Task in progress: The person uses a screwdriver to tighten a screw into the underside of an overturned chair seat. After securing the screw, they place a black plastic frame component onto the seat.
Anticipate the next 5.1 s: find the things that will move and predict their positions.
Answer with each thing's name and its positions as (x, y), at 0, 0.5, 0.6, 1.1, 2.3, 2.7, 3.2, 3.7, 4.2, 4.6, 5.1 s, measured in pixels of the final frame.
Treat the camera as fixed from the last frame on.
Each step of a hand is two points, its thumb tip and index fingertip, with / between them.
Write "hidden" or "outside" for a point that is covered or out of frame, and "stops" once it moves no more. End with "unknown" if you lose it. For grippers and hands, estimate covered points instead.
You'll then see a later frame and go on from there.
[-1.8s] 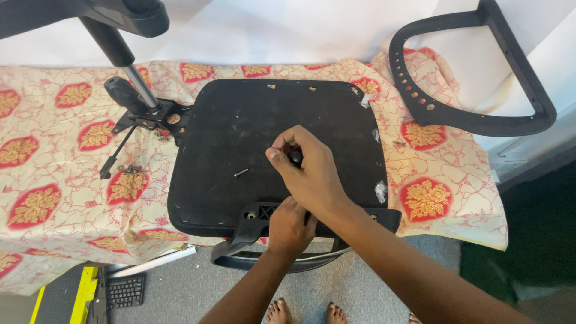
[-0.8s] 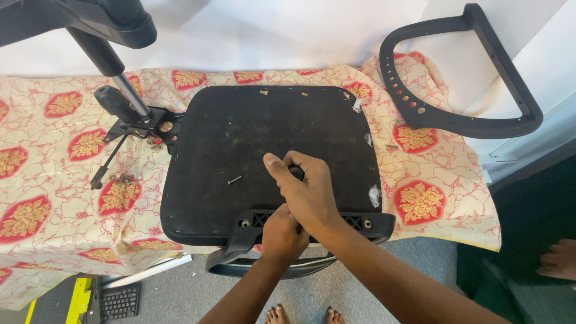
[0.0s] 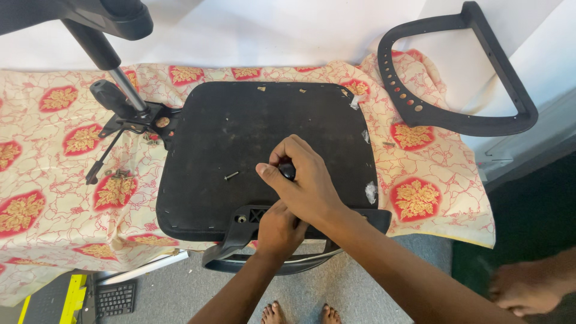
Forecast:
black-handled screwdriver: (287, 173) (274, 184) (278, 172) (302, 169) (291, 171) (286, 175) (284, 177) (288, 170) (292, 173) (292, 179) (301, 181)
right hand: (262, 168)/(279, 167) (256, 196)/(253, 162) (256, 174)/(273, 144) (282, 177)/(294, 160) (280, 180)/(276, 160) (273, 183)/(273, 160) (277, 183)/(272, 160) (283, 172)/(274, 153) (291, 171)/(280, 154) (272, 184)/(274, 163) (286, 188)/(288, 168)

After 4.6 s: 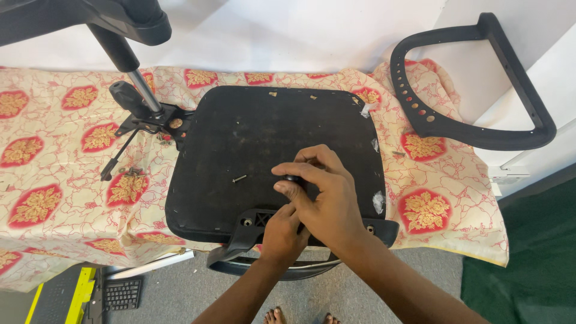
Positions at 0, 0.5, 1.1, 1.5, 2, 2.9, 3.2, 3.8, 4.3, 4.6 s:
black-handled screwdriver: (295, 183) (304, 185) (301, 184) (290, 182) (294, 187) (292, 183) (299, 181) (308, 179) (304, 189) (300, 183)
right hand: (275, 187)/(278, 166) (289, 191)/(292, 172) (285, 191)/(289, 167) (291, 193)/(283, 164) (293, 188)/(283, 167) (287, 180)/(281, 162) (282, 184)/(286, 169) (295, 186)/(295, 150) (289, 192)/(289, 165) (301, 186)/(294, 163)

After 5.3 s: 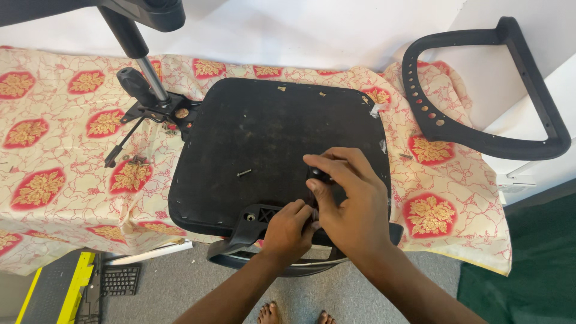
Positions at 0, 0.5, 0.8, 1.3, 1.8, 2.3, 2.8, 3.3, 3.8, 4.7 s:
black-handled screwdriver: (316, 180) (321, 183) (320, 175) (316, 173) (314, 179) (311, 184) (307, 183) (299, 183) (311, 187) (302, 183)
left hand: (318, 223)/(312, 219) (318, 223)/(309, 220) (319, 229)/(309, 223) (318, 230)/(308, 227) (316, 230)/(308, 227) (315, 225)/(311, 221) (313, 227)/(310, 223) (307, 226)/(309, 219) (314, 229)/(302, 226) (308, 228)/(308, 224)
right hand: (311, 182)/(311, 160) (309, 186)/(310, 162) (318, 183)/(317, 155) (317, 178)/(315, 150) (298, 181)/(312, 162) (293, 190)/(307, 161) (291, 190)/(303, 163) (301, 189)/(294, 164) (314, 184)/(308, 160) (308, 189)/(299, 163)

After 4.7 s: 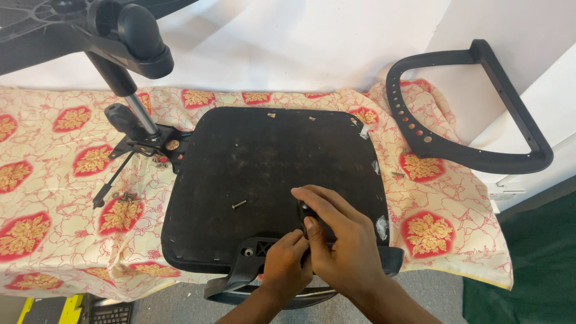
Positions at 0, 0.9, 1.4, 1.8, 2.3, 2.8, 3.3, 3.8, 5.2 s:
black-handled screwdriver: (304, 212) (300, 213) (311, 207) (350, 192) (339, 219) (336, 223) (320, 210) (322, 221) (319, 213)
right hand: (310, 218)/(300, 192) (300, 220)/(280, 204) (314, 210)/(297, 179) (362, 160)/(364, 131) (315, 188)/(315, 177) (310, 202)/(310, 185) (335, 258)/(313, 212) (334, 250)/(317, 208) (326, 230)/(323, 211)

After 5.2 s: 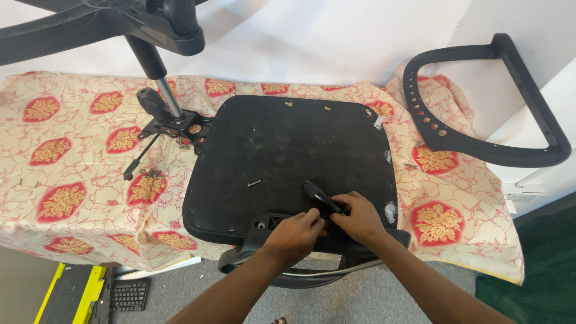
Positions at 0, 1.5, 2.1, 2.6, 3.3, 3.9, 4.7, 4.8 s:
black-handled screwdriver: (328, 201) (346, 175) (341, 187) (338, 194) (335, 196) (329, 190) (336, 189) (338, 189)
right hand: (333, 216)/(332, 199) (341, 184)/(339, 172) (334, 207)/(334, 188) (330, 210)/(331, 198) (326, 212)/(326, 202) (320, 203)/(327, 178) (317, 186)/(328, 165) (323, 186)/(333, 169)

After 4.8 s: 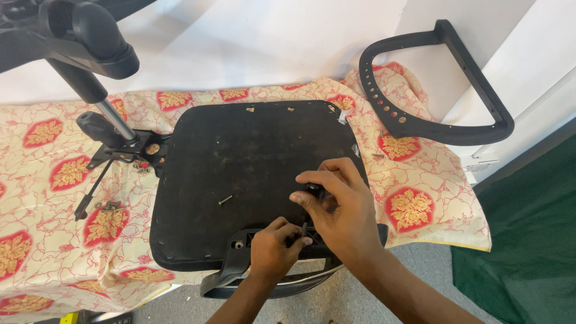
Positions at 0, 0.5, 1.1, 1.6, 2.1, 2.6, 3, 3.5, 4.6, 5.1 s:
black-handled screwdriver: (311, 197) (308, 196) (301, 198) (294, 203) (302, 199) (301, 202) (297, 208) (301, 216) (281, 189) (285, 190)
left hand: (312, 240)/(298, 234) (310, 240)/(296, 237) (306, 238)/(301, 235) (307, 238)/(297, 234) (305, 236)/(302, 226) (305, 233)/(296, 230) (310, 232)/(303, 223) (304, 229)/(300, 233) (309, 232)/(299, 229) (301, 229)/(300, 224)
right hand: (295, 197)/(303, 177) (293, 210)/(299, 173) (287, 207)/(287, 176) (277, 211)/(282, 187) (291, 206)/(292, 177) (306, 199)/(296, 176) (288, 213)/(286, 193) (296, 206)/(290, 195) (274, 189)/(266, 186) (277, 198)/(287, 165)

